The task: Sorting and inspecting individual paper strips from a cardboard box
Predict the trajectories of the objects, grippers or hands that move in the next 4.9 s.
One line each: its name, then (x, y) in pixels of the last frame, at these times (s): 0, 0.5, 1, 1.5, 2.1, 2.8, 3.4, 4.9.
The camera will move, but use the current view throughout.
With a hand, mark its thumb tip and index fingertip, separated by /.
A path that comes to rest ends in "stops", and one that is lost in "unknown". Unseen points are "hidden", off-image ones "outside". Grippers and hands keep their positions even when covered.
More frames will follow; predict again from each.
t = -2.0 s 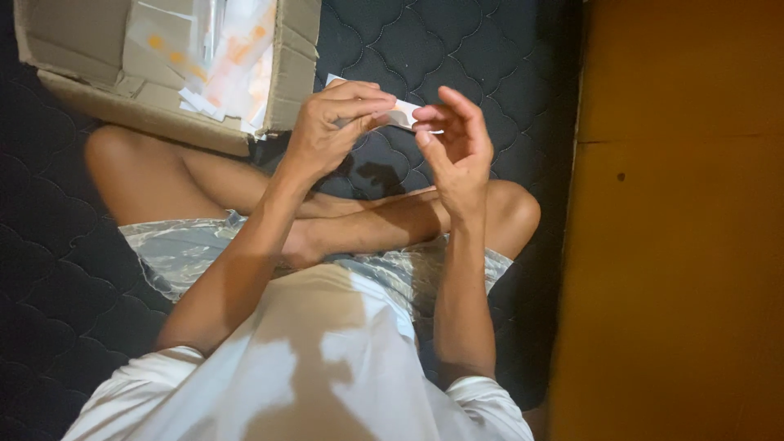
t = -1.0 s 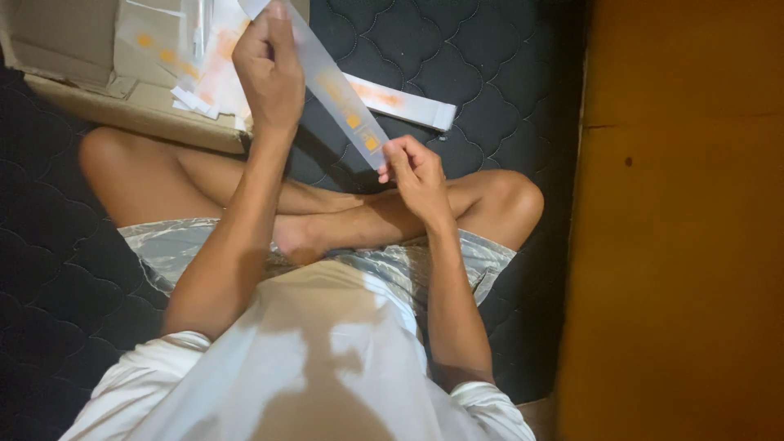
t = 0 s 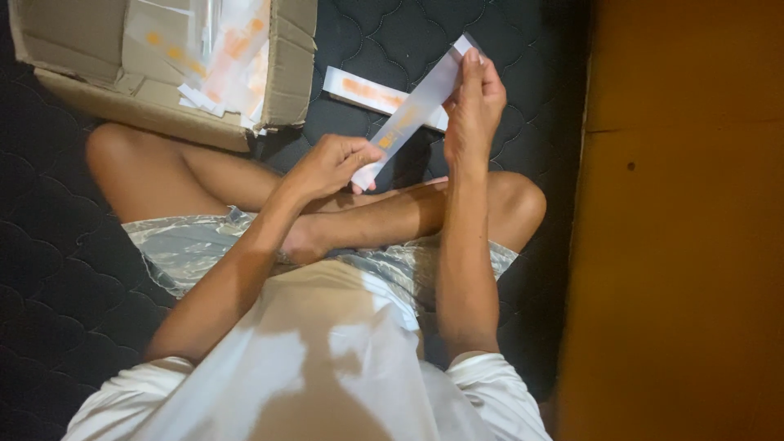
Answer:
translucent paper strip with orange print: (414, 110) (392, 100) (367, 108) (384, 97) (393, 101) (393, 105) (400, 104) (400, 104)
left hand: (379, 152)/(381, 169) (350, 110)/(358, 108) (312, 65)/(312, 52) (313, 70)/(323, 59) (341, 76)/(350, 65) (364, 91)/(369, 85) unknown
right hand: (475, 54)/(459, 69) (394, 121)/(386, 115) (428, 140)/(429, 134) (464, 111)/(469, 100) (453, 111)/(453, 103) (437, 127)/(433, 96) (302, 70)/(322, 30) (305, 109)/(334, 56)

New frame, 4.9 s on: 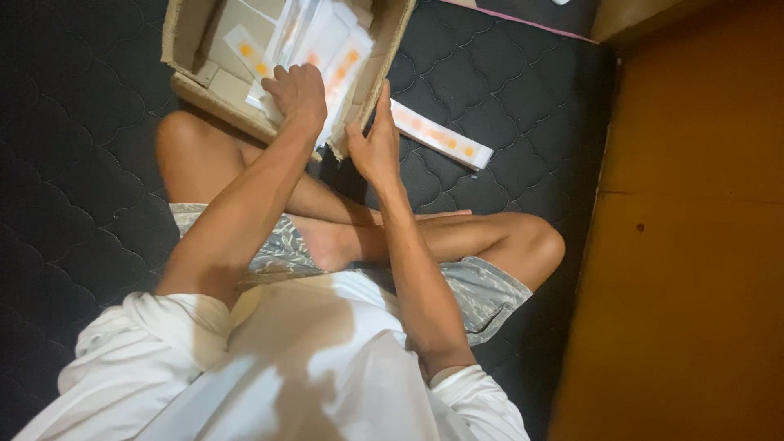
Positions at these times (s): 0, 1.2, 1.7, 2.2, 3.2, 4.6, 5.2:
translucent paper strip with orange print: (257, 65) (338, 54) (418, 148) (434, 156) (464, 139) (467, 149) (433, 150)
left hand: (305, 100)/(312, 86) (339, 51)/(332, 59) (443, 137)/(438, 143) (422, 150)/(412, 155) (411, 104)/(401, 111) (413, 113)/(422, 99) (418, 119)/(427, 129)
right hand: (355, 123)/(389, 81) (335, 100)/(367, 62) (459, 143)/(447, 143) (486, 153)/(475, 156) (519, 159)/(506, 158) (506, 167)/(497, 157) (432, 131)/(428, 141)

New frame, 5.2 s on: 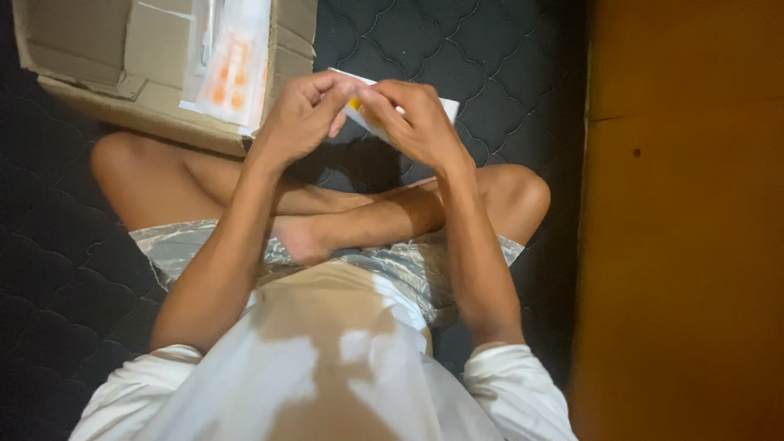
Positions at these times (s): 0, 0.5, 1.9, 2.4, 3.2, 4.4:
translucent paper strip with orange print: (368, 115) (358, 105) (320, 165) (374, 106) (388, 123) (373, 101)
left hand: (349, 83)/(366, 92) (301, 49)/(318, 57) (400, 136)/(388, 144) (330, 99)/(328, 105) (344, 102)/(336, 98) (311, 69)/(325, 69)
right hand: (367, 93)/(369, 106) (408, 131)/(408, 156) (393, 123)/(385, 111) (459, 110)/(452, 104) (389, 113)/(377, 102) (446, 115)/(436, 109)

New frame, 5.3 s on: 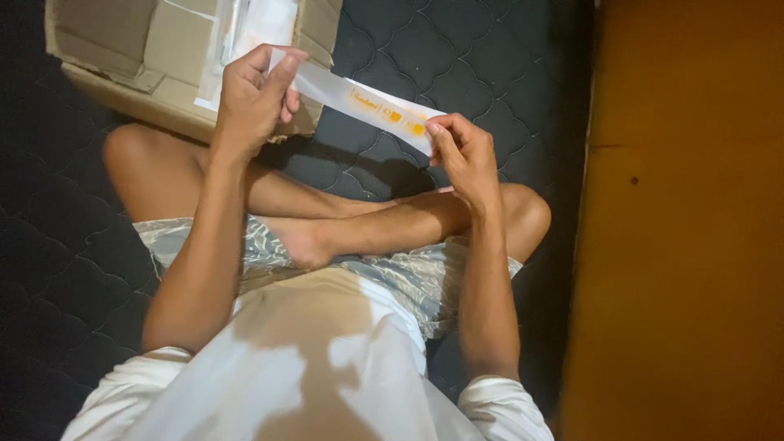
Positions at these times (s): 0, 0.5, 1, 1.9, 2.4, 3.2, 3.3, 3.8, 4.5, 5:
translucent paper strip with orange print: (353, 99) (375, 98) (392, 133) (358, 102) (340, 91) (376, 113) (377, 104) (387, 107) (401, 111) (402, 116)
left hand: (296, 57)/(308, 61) (380, 98)/(383, 76) (392, 113)/(377, 126) (308, 48)/(327, 50) (400, 121)/(406, 96) (329, 86)/(344, 86) (336, 87)/(348, 86) (339, 88)/(346, 83) (358, 95)/(359, 88) (357, 100)/(352, 89)
right hand: (433, 126)/(425, 134) (392, 119)/(385, 111) (390, 137)/(377, 132) (433, 136)/(425, 149) (420, 135)/(415, 125) (461, 133)/(455, 126) (456, 133)/(452, 124) (451, 113)/(442, 104) (462, 118)/(455, 114) (476, 130)/(464, 125)

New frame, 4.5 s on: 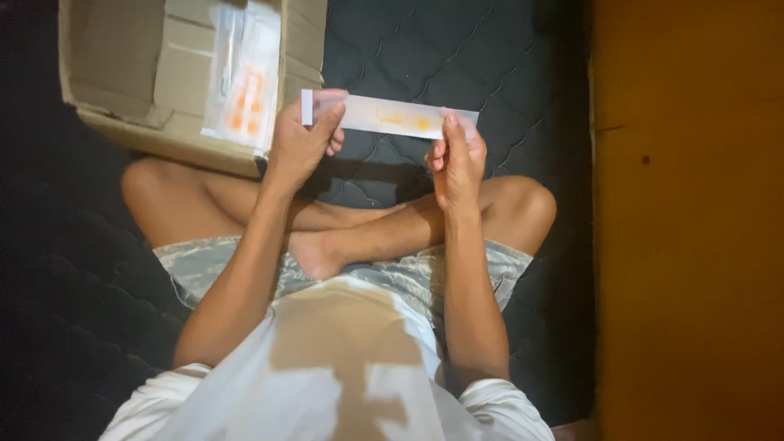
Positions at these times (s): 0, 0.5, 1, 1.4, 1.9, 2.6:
translucent paper strip with orange print: (385, 116) (388, 121) (395, 111) (403, 114) (400, 117) (387, 113)
left hand: (342, 106)/(344, 100) (343, 111)/(339, 102) (354, 91)/(356, 86) (368, 123)/(371, 86) (373, 104)/(377, 104) (245, 40)/(254, 26)
right hand: (448, 116)/(441, 113) (465, 126)/(453, 123) (456, 118)/(453, 112) (438, 135)/(456, 103) (421, 140)/(426, 113) (295, 84)/(316, 37)

